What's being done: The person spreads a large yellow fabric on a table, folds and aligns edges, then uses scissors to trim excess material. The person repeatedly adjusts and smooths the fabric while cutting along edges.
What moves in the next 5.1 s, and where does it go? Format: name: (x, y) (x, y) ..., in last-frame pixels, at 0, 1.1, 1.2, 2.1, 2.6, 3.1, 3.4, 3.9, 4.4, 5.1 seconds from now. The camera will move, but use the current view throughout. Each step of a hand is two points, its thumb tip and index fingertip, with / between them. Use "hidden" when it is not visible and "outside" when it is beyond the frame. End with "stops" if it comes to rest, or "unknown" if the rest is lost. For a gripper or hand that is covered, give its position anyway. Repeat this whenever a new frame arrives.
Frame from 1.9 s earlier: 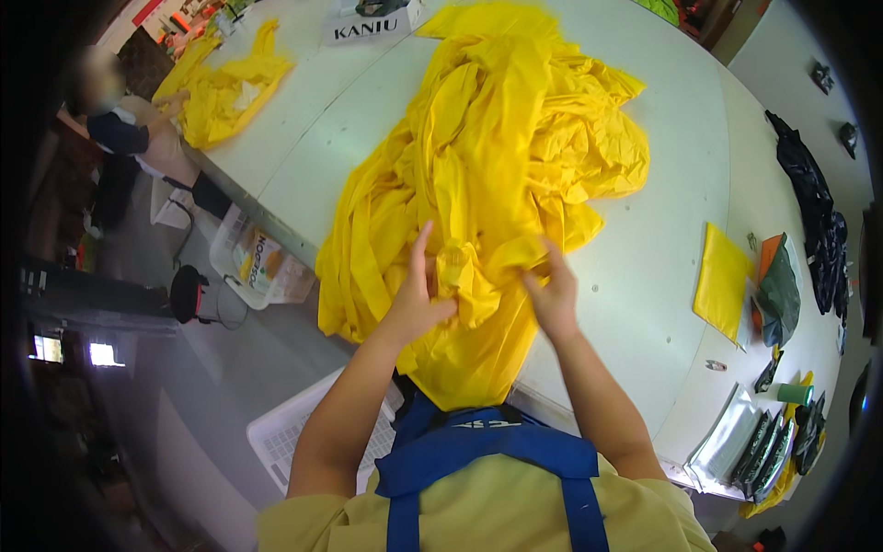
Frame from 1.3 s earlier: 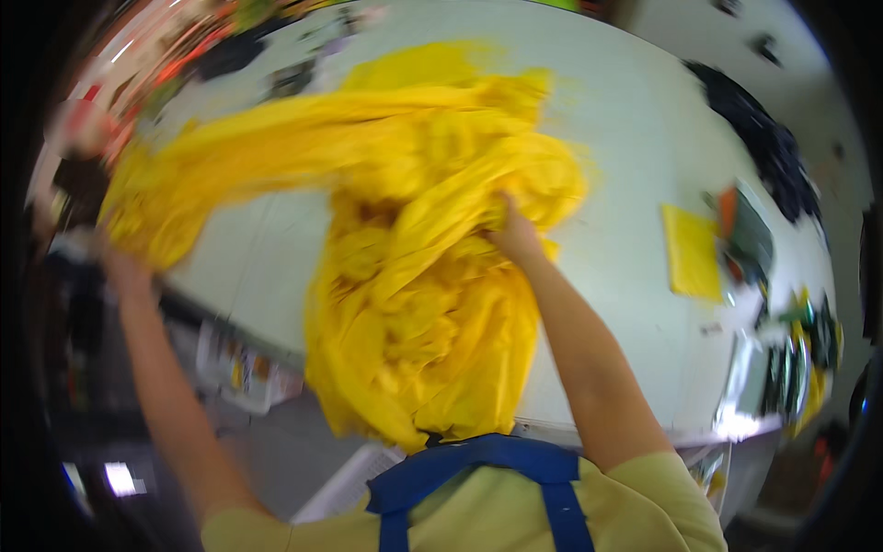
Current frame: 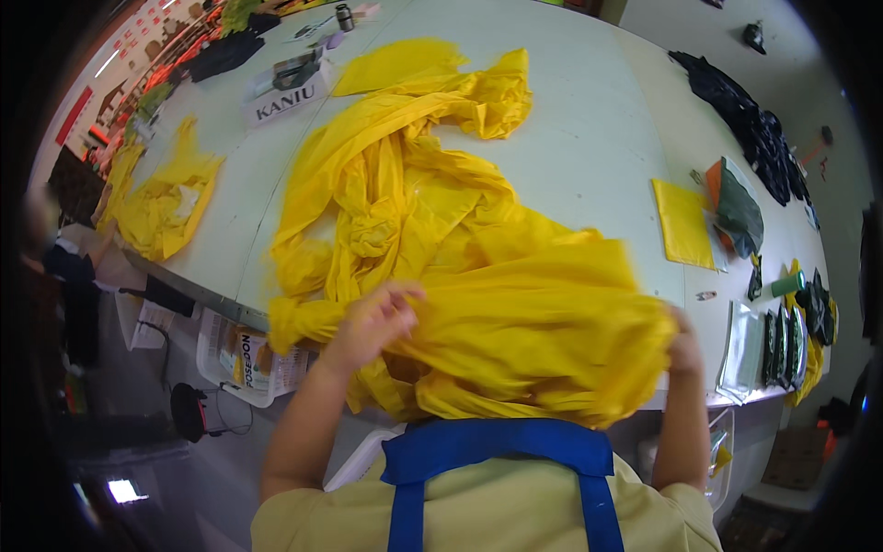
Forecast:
yellow hooded rain jacket: (531, 324) (752, 247) (745, 247) (604, 271) (590, 278) (581, 299) (568, 301) (604, 160) (596, 159) (567, 194)
yellow rain trousers: (379, 186) (379, 186) (379, 186) (334, 155) (320, 199) stops
left hand: (411, 326)/(422, 292) (501, 353)/(528, 316) (517, 335)/(539, 296) (430, 71)/(427, 65) (380, 209)/(356, 189) (455, 365)/(483, 359) (517, 258)/(519, 242) (550, 181)/(548, 151) (630, 311)/(656, 290) (504, 229)/(498, 200)

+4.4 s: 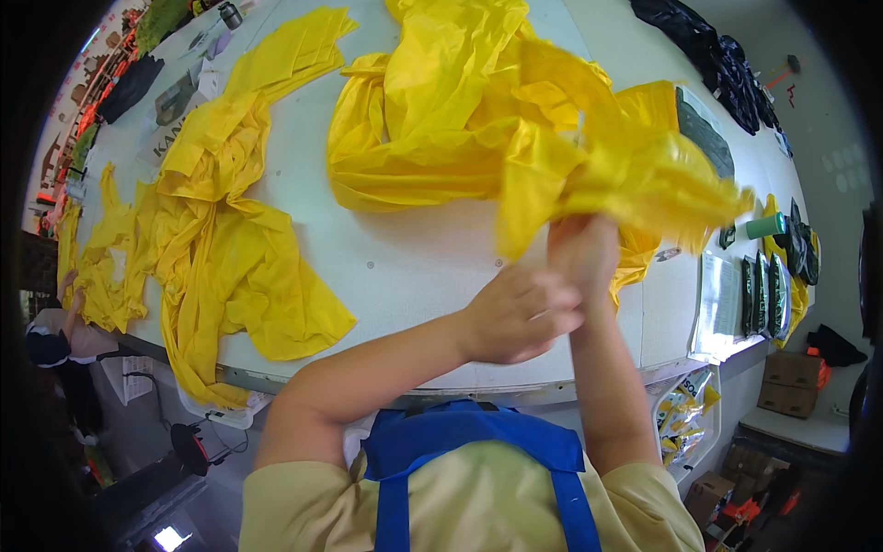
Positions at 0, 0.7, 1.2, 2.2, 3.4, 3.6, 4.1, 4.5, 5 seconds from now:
yellow hooded rain jacket: (504, 124) (476, 172) (430, 140) (445, 154) (463, 220) (466, 214) (495, 226) (482, 211) (496, 217)
left hand: (550, 334)/(580, 316) (408, 224)/(400, 188) (388, 222)/(350, 193) (445, 346)/(435, 307) (429, 356)/(448, 319) (492, 351)/(494, 313) (512, 381)/(505, 342) (504, 357)/(493, 320) (428, 381)/(418, 362)
right hand: (548, 224)/(557, 205) (622, 220)/(643, 189) (670, 107)/(665, 85) (481, 253)/(498, 215) (519, 350)/(527, 329) (530, 378)/(514, 359) (535, 375)/(516, 365) (538, 350)/(546, 332) (594, 357)/(590, 346)

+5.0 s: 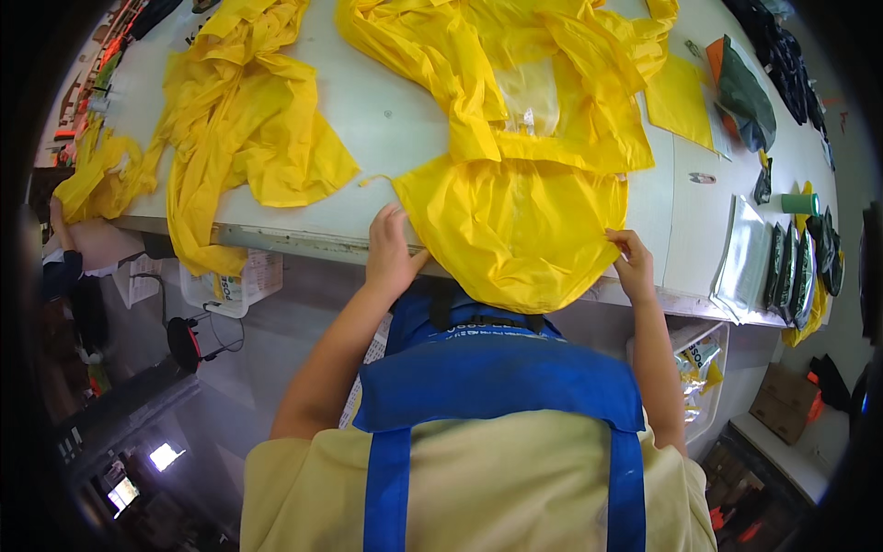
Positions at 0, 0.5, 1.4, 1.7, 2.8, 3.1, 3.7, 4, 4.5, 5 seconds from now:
yellow hooded rain jacket: (517, 76) (527, 103) (527, 98) (520, 103) (516, 106) (521, 103) (516, 100) (516, 92) (507, 70) (506, 74)
left hand: (426, 244)/(417, 218) (442, 216)/(432, 209) (523, 302)/(548, 256) (519, 305)/(542, 246) (532, 247)/(538, 222) (514, 250)/(522, 237) (514, 241)/(534, 203) (511, 239)/(528, 202) (507, 240)/(515, 222) (497, 202)/(498, 198)
right hand: (612, 252)/(609, 238) (577, 256)/(588, 236) (643, 234)/(638, 224) (639, 210)/(637, 197) (606, 160)/(620, 141) (586, 227)/(591, 206) (577, 253)/(566, 218) (538, 250)/(536, 234) (538, 211)/(559, 193) (527, 220)/(527, 204)

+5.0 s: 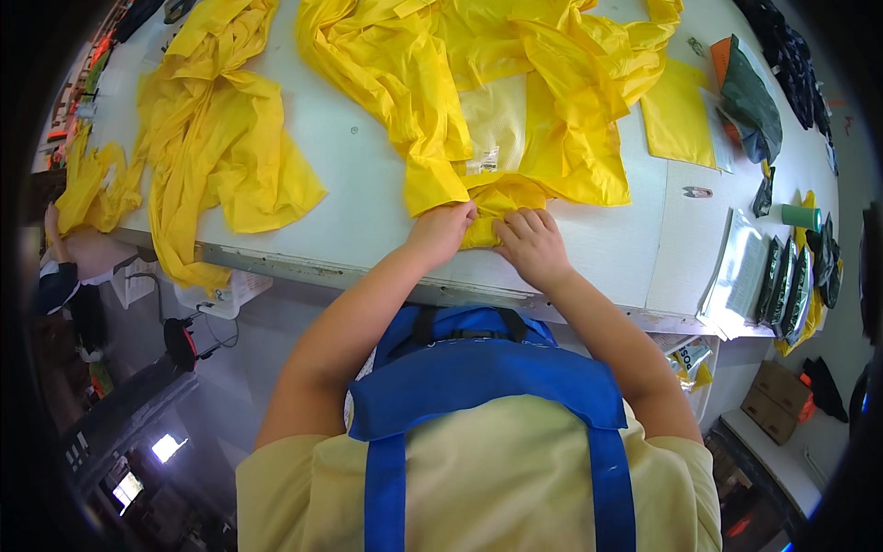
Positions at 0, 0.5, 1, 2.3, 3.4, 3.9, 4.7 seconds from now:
small metal thread snips: (697, 192) (697, 192) (697, 192) (697, 192) (697, 192) (697, 192) (703, 208)
left hand: (472, 222)/(473, 218) (485, 198)/(478, 196) (470, 210)/(466, 202) (454, 195)/(460, 185) (531, 236)/(529, 229) (532, 232)/(524, 232) (395, 195)/(378, 177)
right hand: (501, 244)/(501, 227) (500, 203)/(509, 192) (509, 224)/(515, 199) (534, 212)/(531, 198) (554, 228)/(551, 215) (542, 235)/(546, 233) (702, 216)/(705, 195)

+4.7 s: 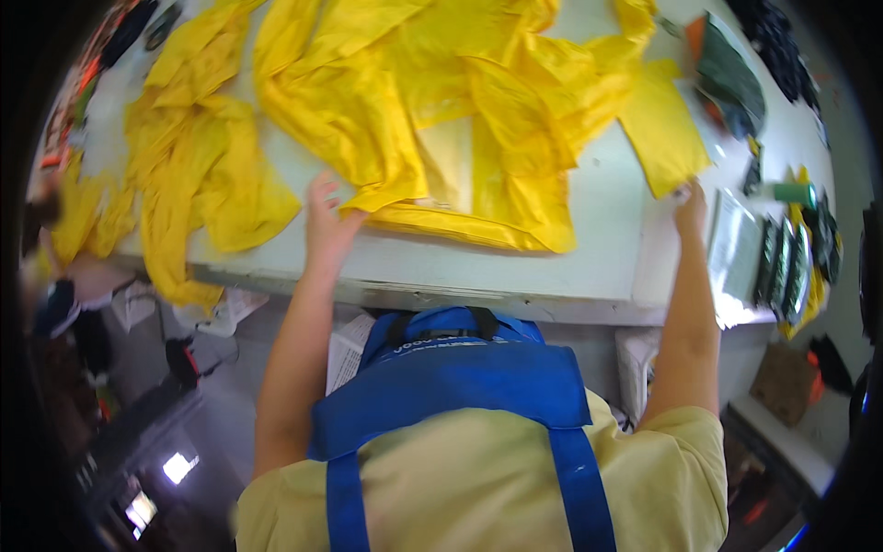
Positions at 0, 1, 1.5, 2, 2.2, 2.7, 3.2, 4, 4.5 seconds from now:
yellow hooded rain jacket: (441, 103) (405, 127) (390, 133) (405, 129) (427, 128) (447, 122) (447, 131) (436, 136) (489, 136)
small metal thread snips: (684, 190) (620, 173) (325, 214) (480, 178) (583, 205) (580, 226) (534, 251) (506, 186) (496, 167)
left hand: (359, 208)/(342, 192) (363, 241)/(356, 232) (370, 240)/(360, 234) (351, 235)/(345, 234) (327, 235)/(318, 224) (530, 255)/(531, 223) (507, 227)/(510, 200) (382, 208)/(366, 173) (495, 194)/(488, 166)
right hand: (684, 199)/(686, 177) (619, 185)/(612, 175) (415, 216)/(418, 198) (523, 183)/(523, 177) (582, 221)/(588, 219) (567, 236)/(574, 229) (524, 266)/(522, 261) (514, 197)/(515, 159) (497, 191)/(513, 175)

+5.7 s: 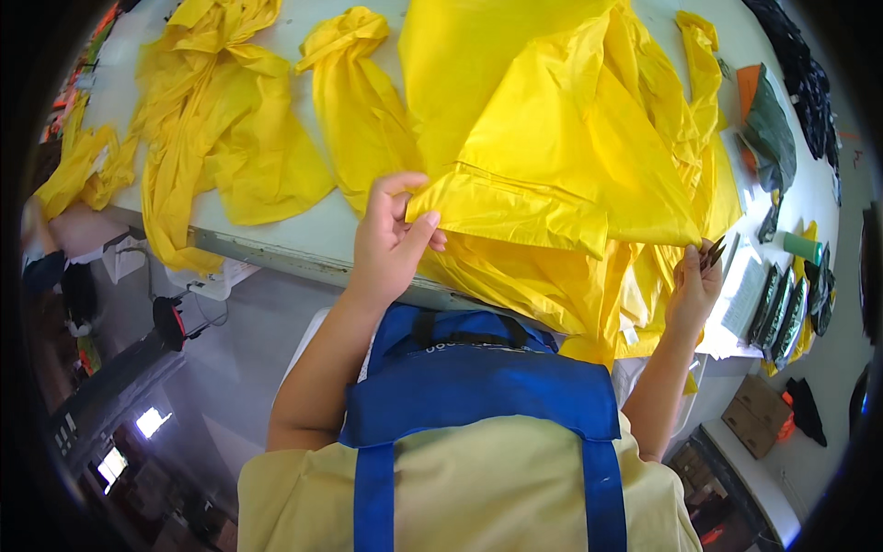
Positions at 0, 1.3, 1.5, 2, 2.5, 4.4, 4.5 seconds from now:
yellow hooded rain jacket: (545, 159) (536, 182) (536, 186) (536, 185) (526, 174) (525, 215) (525, 215)
small metal thread snips: (712, 255) (553, 211) (561, 219) (567, 225) (556, 222) (531, 264) (532, 261)
left hand: (436, 221)/(430, 198) (509, 309)/(517, 299) (507, 303)/(507, 290) (505, 227)/(505, 221) (491, 208)/(485, 191) (465, 225)/(469, 224) (465, 224)/(469, 224)
right hand: (691, 246)/(693, 239) (534, 233)/(542, 230) (538, 234)/(544, 233) (556, 240)/(565, 218) (552, 231)/(563, 215) (527, 284)/(556, 260) (529, 282)/(557, 259)

